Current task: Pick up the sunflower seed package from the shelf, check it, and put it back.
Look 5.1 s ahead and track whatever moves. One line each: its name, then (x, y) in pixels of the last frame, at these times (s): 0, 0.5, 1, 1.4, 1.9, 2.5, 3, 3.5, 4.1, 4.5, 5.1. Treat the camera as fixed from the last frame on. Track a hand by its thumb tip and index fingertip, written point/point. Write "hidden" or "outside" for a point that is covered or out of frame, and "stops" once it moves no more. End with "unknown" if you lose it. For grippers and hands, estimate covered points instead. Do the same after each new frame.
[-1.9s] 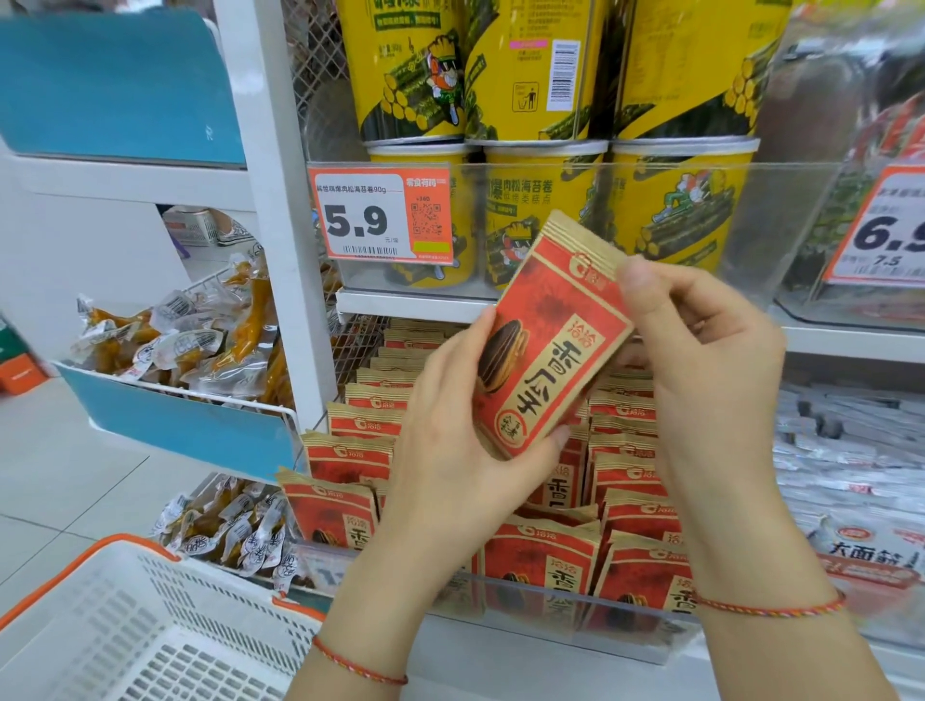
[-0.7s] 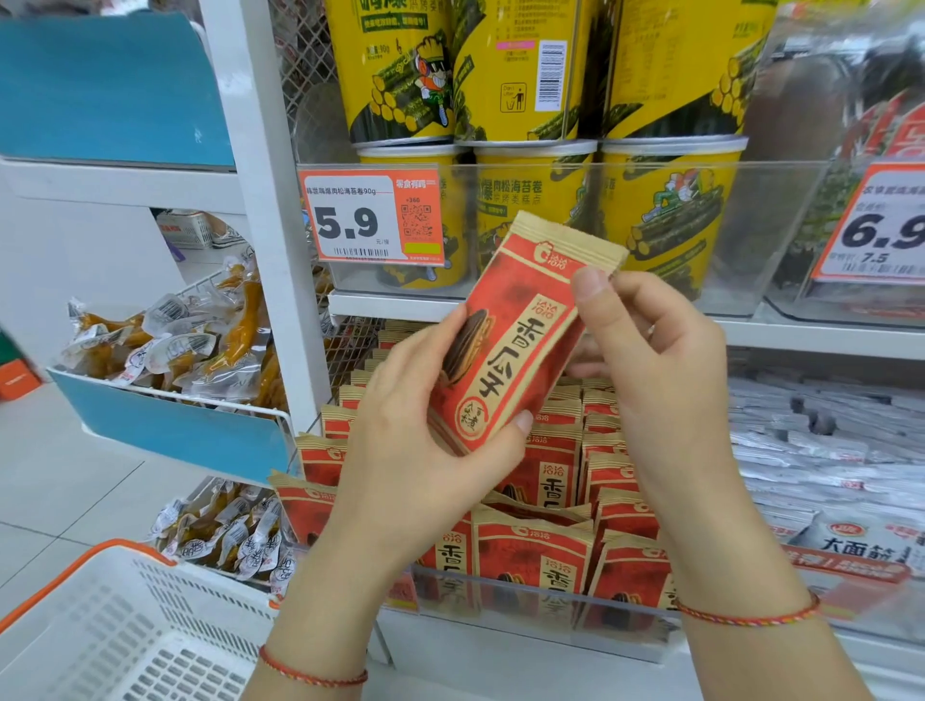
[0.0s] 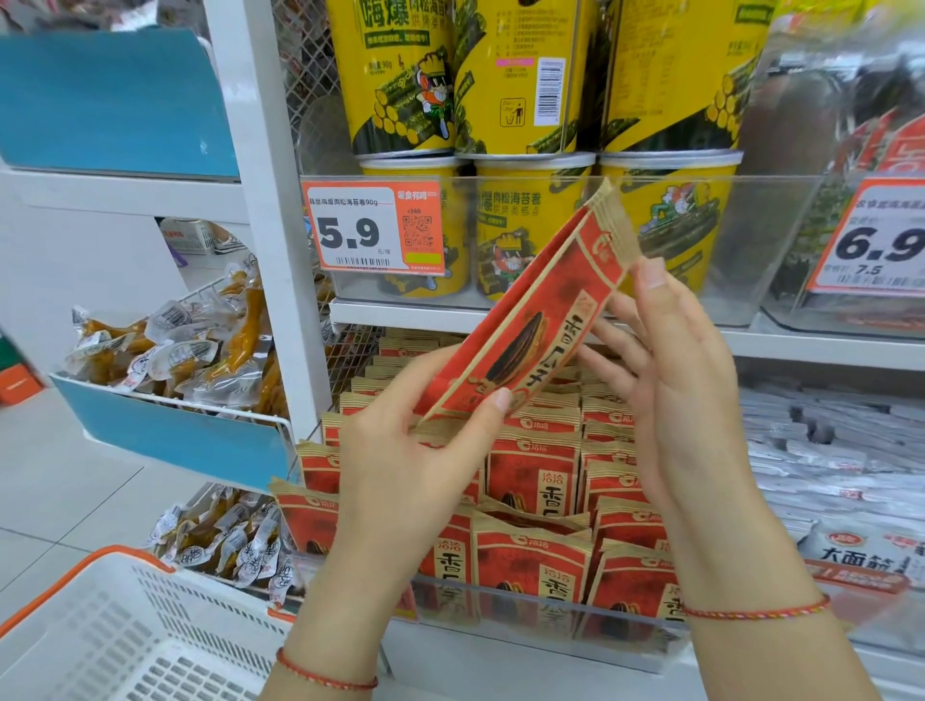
red and tan sunflower seed packet: (529, 321) (526, 340) (519, 338) (582, 318) (568, 335) (447, 327) (364, 315) (381, 310) (496, 369) (527, 411) (539, 443)
left hand: (512, 393)/(495, 348) (488, 393)/(471, 338) (489, 392)/(472, 339) (481, 392)/(488, 364) (451, 378)/(469, 395) (471, 382)/(455, 345) (399, 354)/(425, 323) (401, 355)/(435, 318) (515, 419)/(503, 367) (517, 449)/(516, 393) (523, 456)/(515, 415)
right hand: (634, 262)/(609, 260) (594, 289)/(606, 253) (572, 285)/(621, 240) (580, 285)/(671, 233) (595, 288)/(653, 241) (534, 302)/(569, 246) (497, 367)/(474, 395) (488, 378)/(475, 384) (559, 391)/(544, 362) (542, 417)/(539, 388) (543, 415)/(565, 421)

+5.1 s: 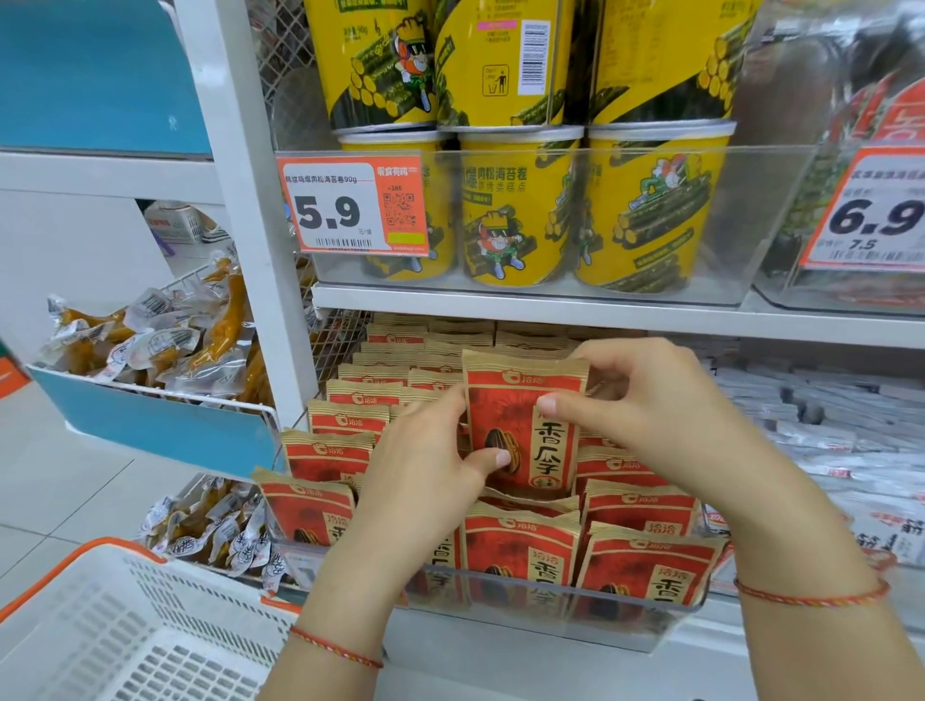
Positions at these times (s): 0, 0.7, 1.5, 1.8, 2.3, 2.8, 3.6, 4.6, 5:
red and tan sunflower seed packet: (522, 425) (522, 467) (515, 460) (521, 473) stops
red and tan sunflower seed packet: (526, 504) (526, 504) (526, 504) (514, 496) (534, 416) (511, 322) (468, 384) (397, 309) (378, 295)
left hand: (512, 441)/(504, 399) (484, 407)/(486, 409) (491, 423)/(491, 399) (482, 422)/(492, 399) (503, 374)/(509, 361) (475, 371)/(471, 343) (420, 378)/(456, 378) (384, 344)/(420, 324) (366, 345)/(398, 315)
right hand: (530, 398)/(553, 404) (528, 436)/(548, 442) (528, 427)/(532, 435) (507, 502)/(529, 491) (560, 337)/(566, 348) (596, 262)/(545, 265) (554, 271)/(520, 295) (495, 348)/(465, 353) (461, 385)/(450, 399)

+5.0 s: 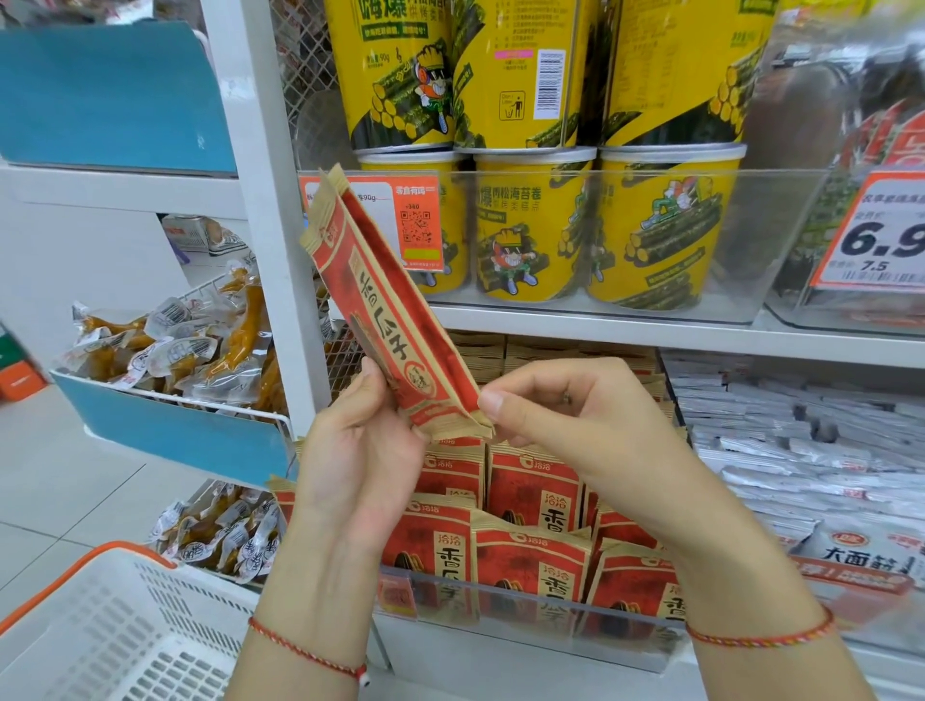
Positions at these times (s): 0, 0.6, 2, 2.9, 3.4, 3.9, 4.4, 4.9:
red and tan sunflower seed packet: (396, 311) (424, 304) (512, 361) (533, 345) (525, 340) (497, 342) (529, 364) (543, 440)
left hand: (381, 358)/(413, 329) (391, 347)/(423, 328) (495, 397)/(491, 335) (425, 379)/(443, 396) (460, 373)/(458, 346) (439, 373)/(460, 349) (498, 414)/(498, 377) (516, 469)/(518, 431)
right hand: (476, 399)/(465, 413) (494, 372)/(488, 347) (545, 344)/(573, 263) (598, 300)/(662, 243) (594, 297)/(661, 239) (542, 337)/(511, 340) (579, 370)/(554, 343) (559, 427)/(545, 400)

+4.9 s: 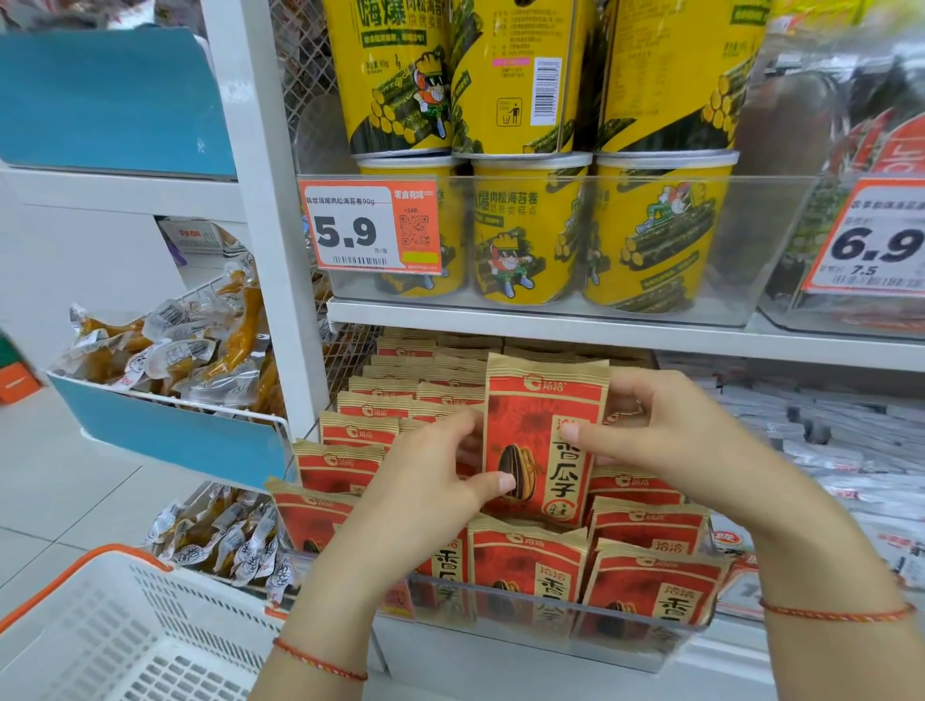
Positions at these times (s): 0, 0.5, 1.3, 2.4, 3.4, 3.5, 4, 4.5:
red and tan sunflower seed packet: (539, 441) (537, 490) (536, 501) (525, 542) stops
red and tan sunflower seed packet: (525, 575) (525, 575) (525, 575) (544, 457) (466, 386) (460, 386) (443, 402) (443, 404)
left hand: (512, 470)/(515, 433) (505, 442)/(504, 431) (516, 443)/(506, 475) (522, 424)/(531, 420) (426, 364)/(468, 361) (421, 361)/(469, 358) (411, 356)/(465, 366) (410, 356)/(465, 360)
right hand: (556, 429)/(541, 402) (543, 448)/(555, 455) (532, 474)/(544, 483) (534, 370)/(546, 375) (508, 346)/(490, 348) (507, 348)/(487, 345) (480, 366)/(470, 356) (478, 366)/(467, 358)

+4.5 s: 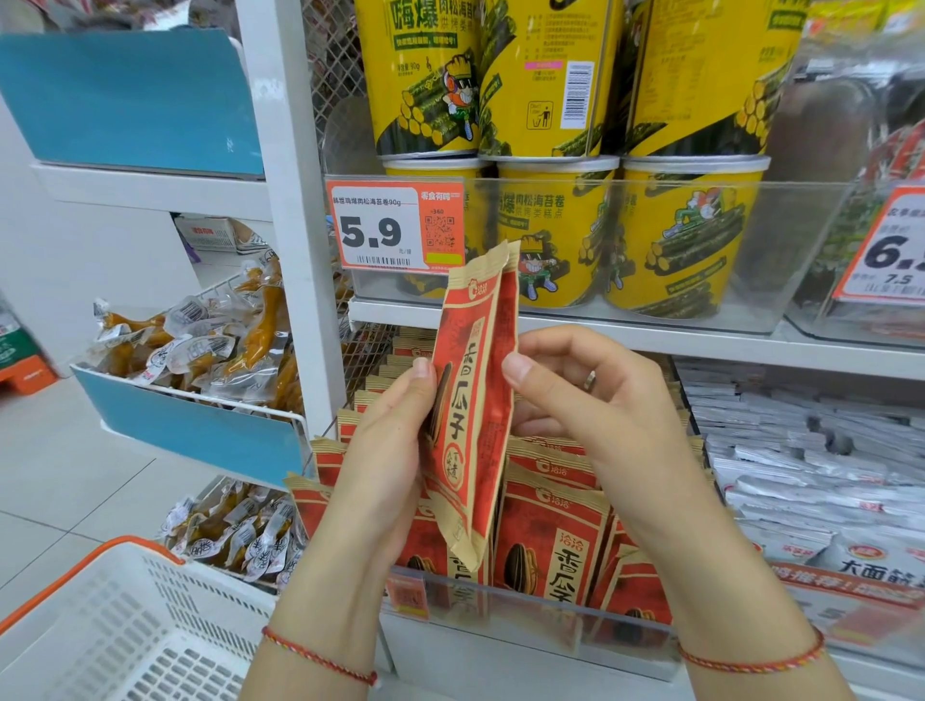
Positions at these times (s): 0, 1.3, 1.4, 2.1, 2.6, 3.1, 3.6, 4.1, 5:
red and tan sunflower seed packet: (471, 405) (400, 360) (392, 359) (492, 351) (525, 375) (529, 376) (592, 348) (583, 354) (552, 445)
left hand: (434, 357)/(488, 362) (371, 347)/(413, 337) (359, 349)/(396, 333) (532, 390)/(499, 312) (518, 415)/(522, 317) (519, 415)/(525, 318) (470, 406)/(487, 386) (470, 398)/(484, 408) (563, 483)/(556, 444)
right hand: (509, 368)/(495, 360) (469, 457)/(459, 452) (459, 467)/(451, 473) (548, 355)/(524, 331) (571, 322)/(586, 272) (557, 330)/(600, 266) (679, 285)/(694, 273) (666, 293)/(688, 268) (584, 377)/(590, 389)

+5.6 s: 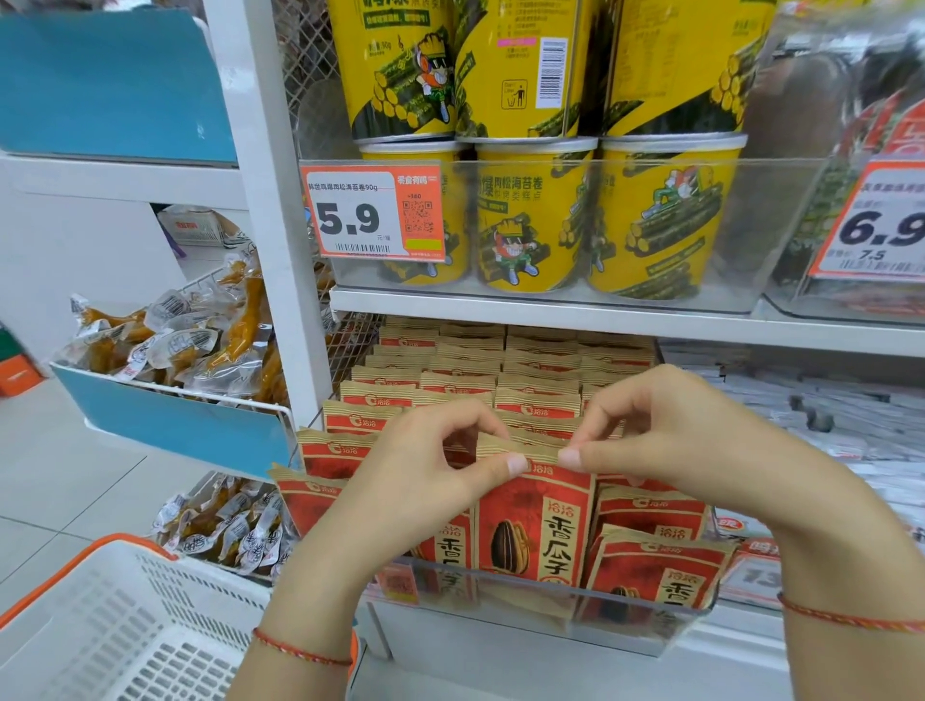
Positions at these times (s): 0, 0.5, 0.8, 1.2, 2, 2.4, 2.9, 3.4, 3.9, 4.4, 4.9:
red and tan sunflower seed packet: (533, 523) (527, 552) (527, 556) (522, 561) (522, 561) (522, 561) (522, 561) (522, 561) (522, 561) hidden hidden
red and tan sunflower seed packet: hidden hidden hidden hidden (621, 352) (618, 356) (628, 361) (723, 376) (857, 540) (674, 565) (604, 533)
left hand: (529, 456)/(515, 453) (526, 502)/(509, 503) (567, 495)/(527, 509) (623, 412)/(609, 388) (628, 369)/(596, 387) (629, 374)/(599, 383) (636, 381)/(613, 366) (688, 376)/(623, 359) (818, 508)/(778, 448) (655, 549)/(642, 504) (549, 457)/(612, 459)
right hand: (546, 455)/(570, 465) (529, 497)/(557, 501) (613, 388)/(617, 382) (626, 365)/(617, 354) (692, 347)/(672, 339) (636, 349)/(629, 342) (660, 350)/(648, 352) (831, 369)/(806, 361) outside (756, 498)/(697, 486) (658, 440)/(641, 464)

